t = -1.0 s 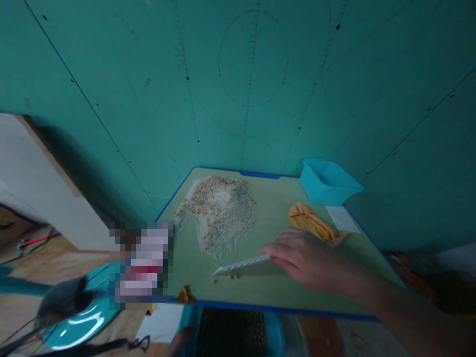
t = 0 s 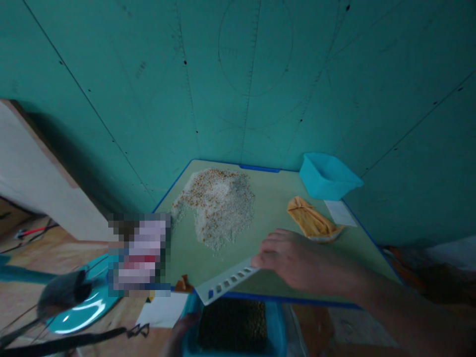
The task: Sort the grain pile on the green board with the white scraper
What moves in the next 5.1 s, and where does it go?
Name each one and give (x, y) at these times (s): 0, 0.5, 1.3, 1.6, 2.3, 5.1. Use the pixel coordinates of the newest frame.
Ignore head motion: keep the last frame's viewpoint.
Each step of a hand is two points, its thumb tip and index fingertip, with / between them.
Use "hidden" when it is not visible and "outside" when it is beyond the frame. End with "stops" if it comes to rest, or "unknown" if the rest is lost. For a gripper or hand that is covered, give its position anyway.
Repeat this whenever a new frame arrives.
white slotted scraper: (229, 281) (235, 291) (243, 261) (244, 265) (240, 274) (248, 226)
blue tub with dark beans: hidden (234, 326) (244, 330) (247, 331) (244, 329) hidden
right hand: (266, 266)/(255, 271) (274, 282)/(263, 284) (261, 249)/(261, 248) (262, 258)/(261, 254) (265, 272)/(261, 268) (272, 233)/(265, 231)

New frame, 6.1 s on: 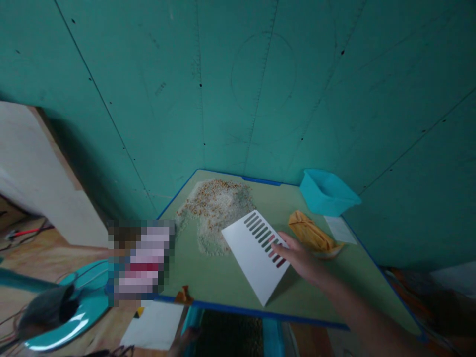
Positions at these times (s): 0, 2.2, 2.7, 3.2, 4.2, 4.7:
white slotted scraper: (258, 254) (271, 231) (268, 226) (267, 229) (262, 236) (261, 239)
blue tub with dark beans: (232, 334) hidden hidden hidden (242, 335) (236, 335)
right hand: (270, 244)/(267, 243) (283, 226)/(280, 227) (278, 218)/(275, 220) (277, 219)/(275, 219) (271, 224)/(268, 222) (269, 226)/(267, 225)

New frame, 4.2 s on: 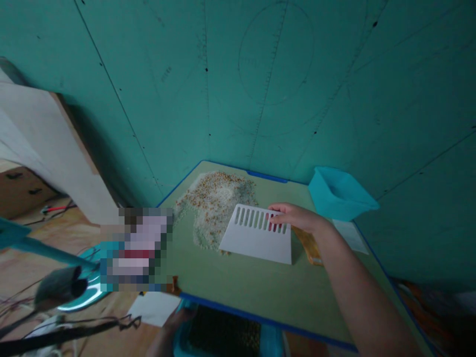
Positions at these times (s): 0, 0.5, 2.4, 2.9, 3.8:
white slotted scraper: (258, 235) (256, 238) (250, 249) (243, 265) (216, 305)
blue tub with dark beans: (227, 334) (222, 333) (218, 333) (206, 333) (203, 332)
left hand: (188, 307)/(192, 306) (187, 305)/(192, 293) (186, 304)/(186, 303) (175, 304)/(181, 294) (171, 303)/(177, 296)
right hand: (269, 223)/(266, 221) (266, 225)/(265, 223) (260, 236)/(257, 233) (256, 250)/(255, 248) (254, 317)/(254, 316)

